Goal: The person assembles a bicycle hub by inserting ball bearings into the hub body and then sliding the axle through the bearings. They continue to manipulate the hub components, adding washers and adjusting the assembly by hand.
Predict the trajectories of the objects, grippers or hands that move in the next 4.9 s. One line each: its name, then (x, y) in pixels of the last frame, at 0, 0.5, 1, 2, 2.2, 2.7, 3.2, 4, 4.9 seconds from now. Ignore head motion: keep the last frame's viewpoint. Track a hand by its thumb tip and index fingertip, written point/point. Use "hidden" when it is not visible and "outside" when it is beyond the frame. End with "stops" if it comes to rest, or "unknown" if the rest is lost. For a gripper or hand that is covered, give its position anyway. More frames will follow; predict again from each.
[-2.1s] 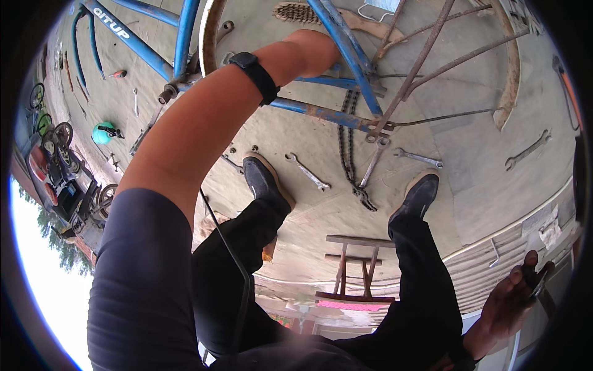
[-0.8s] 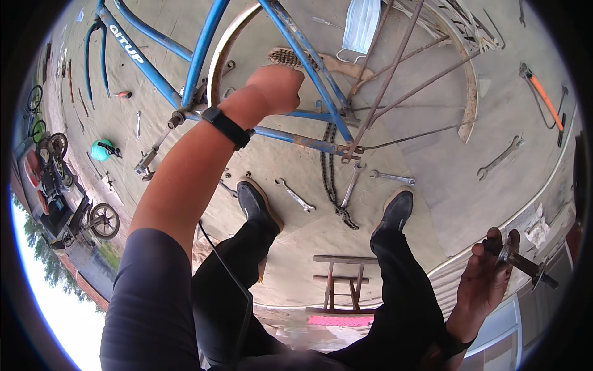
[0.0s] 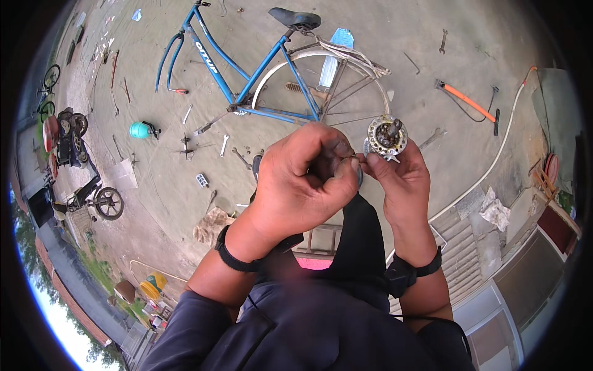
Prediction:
metal bicycle hub shell: (385, 138) (388, 171) (325, 195) (317, 193) (315, 196) (320, 199) (337, 201) (371, 254) (357, 212)
threaded steel axle with cone and nuts: (390, 134) (389, 169) (324, 193) (316, 188) (314, 192) (321, 195) (346, 195) (378, 254) (361, 210)
left hand: (340, 167)/(334, 150) (358, 233)/(346, 221) (283, 255)/(264, 245) (270, 266)/(267, 268) (276, 269)/(272, 268) (279, 273)/(277, 274) (275, 259)/(268, 252) (293, 258)/(320, 233) (322, 235)/(326, 221)
right hand: (369, 155)/(379, 132) (375, 192)/(394, 155) (314, 215)/(338, 176) (312, 216)/(335, 178) (312, 218)/(334, 179) (315, 220)/(336, 181) (311, 229)/(331, 186) (345, 265)/(337, 222) (340, 232)/(335, 203)

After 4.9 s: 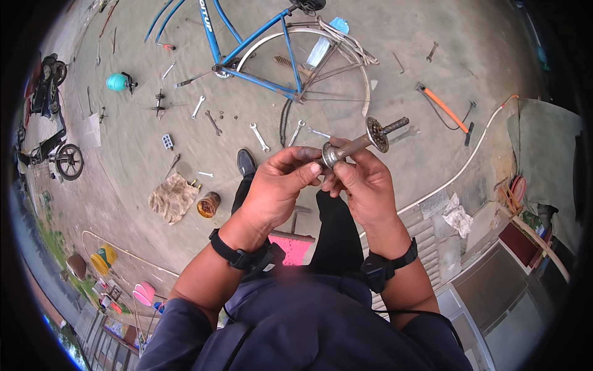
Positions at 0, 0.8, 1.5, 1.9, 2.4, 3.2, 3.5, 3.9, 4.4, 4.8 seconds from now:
metal bicycle hub shell: (355, 146) (315, 147) (311, 143) (312, 151) (294, 153) (297, 165) stops
threaded steel axle with cone and nuts: (359, 144) (316, 146) (312, 143) (313, 151) (295, 153) (292, 161) (289, 158) stops
left hand: (314, 169)/(318, 155) (300, 158)/(301, 148) (290, 147)/(299, 139) (291, 150)/(299, 142) (280, 153)/(282, 144) (287, 164)/(286, 153) (287, 164)/(288, 152) (283, 159)/(288, 149) stops
right hand: (336, 164)/(331, 138) (306, 158)/(305, 147) (305, 150)/(303, 139) (310, 156)/(307, 139) (336, 142)/(328, 128) (293, 169)/(294, 162) (293, 166)/(294, 164) stops

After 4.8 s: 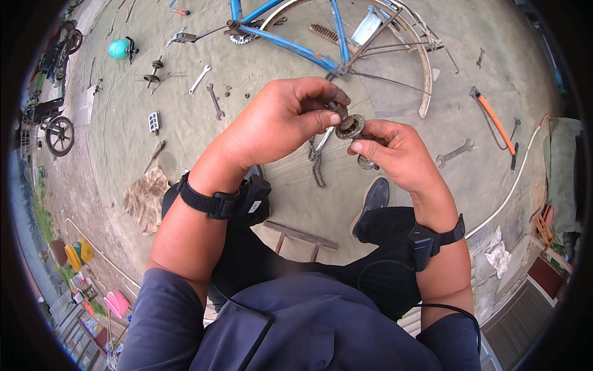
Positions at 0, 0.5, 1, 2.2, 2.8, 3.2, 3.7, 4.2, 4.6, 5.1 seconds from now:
metal bicycle hub shell: (357, 140) (359, 138) (361, 138) (362, 140) (379, 136) (389, 140) stops
threaded steel axle with cone and nuts: (346, 119) (345, 115) (344, 114) (324, 98) (292, 81) (297, 95) (300, 93) stops
left hand: (335, 119)/(345, 101) (335, 112)/(342, 94) (328, 100)/(335, 81) (288, 63)/(294, 45) (233, 48)/(247, 30) (229, 61)/(245, 39) (229, 68)/(242, 41) stops
right hand: (354, 145)/(351, 143) (356, 146)/(350, 139) (357, 147)/(350, 134) (357, 150)/(352, 138) (372, 149)/(369, 126) (378, 150)/(377, 124) stops

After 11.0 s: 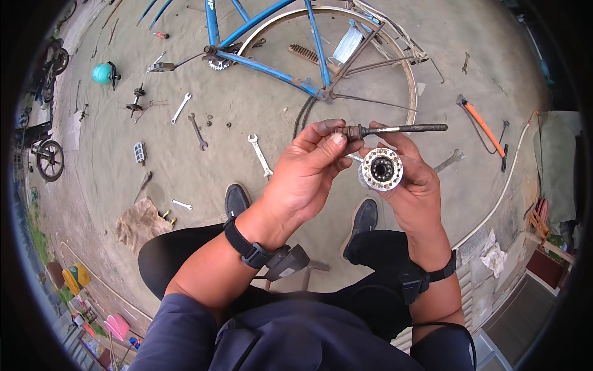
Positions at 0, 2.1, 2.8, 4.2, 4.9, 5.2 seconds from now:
metal bicycle hub shell: (381, 170) (376, 186) (374, 185) hidden (368, 184) (367, 185)
threaded steel axle with cone and nuts: (389, 130) (415, 176) (414, 177) hidden (406, 176) (405, 176)
left hand: (334, 134)/(339, 121) (361, 229)/(371, 205) (357, 223)/(363, 200) (357, 218)/(361, 198) (358, 214)/(351, 205) (356, 214)/(348, 203)
right hand: (369, 182)/(370, 155) (378, 185)/(375, 171) (378, 184)/(373, 169) unknown

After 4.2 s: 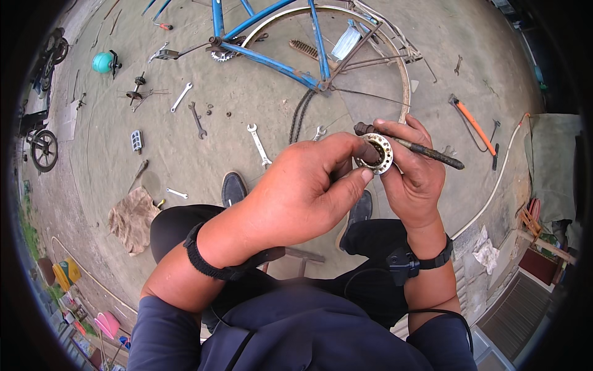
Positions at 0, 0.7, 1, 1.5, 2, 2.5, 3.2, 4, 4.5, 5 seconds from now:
metal bicycle hub shell: hidden (370, 154) (369, 155) (391, 147) (402, 148) (414, 132) (421, 119) (415, 123) stops
threaded steel axle with cone and nuts: hidden (405, 147) (404, 146) (410, 137) (413, 135) (425, 125) (422, 117) (387, 119) (385, 119) hidden
left hand: (365, 177)/(367, 160) (364, 178)/(357, 169) (362, 178)/(355, 166) (335, 139)/(325, 133) (325, 126)/(322, 130) (351, 154)/(346, 156) (360, 153)/(355, 157) (380, 152)/(374, 136) (388, 148)/(375, 130) (383, 147)/(377, 128)

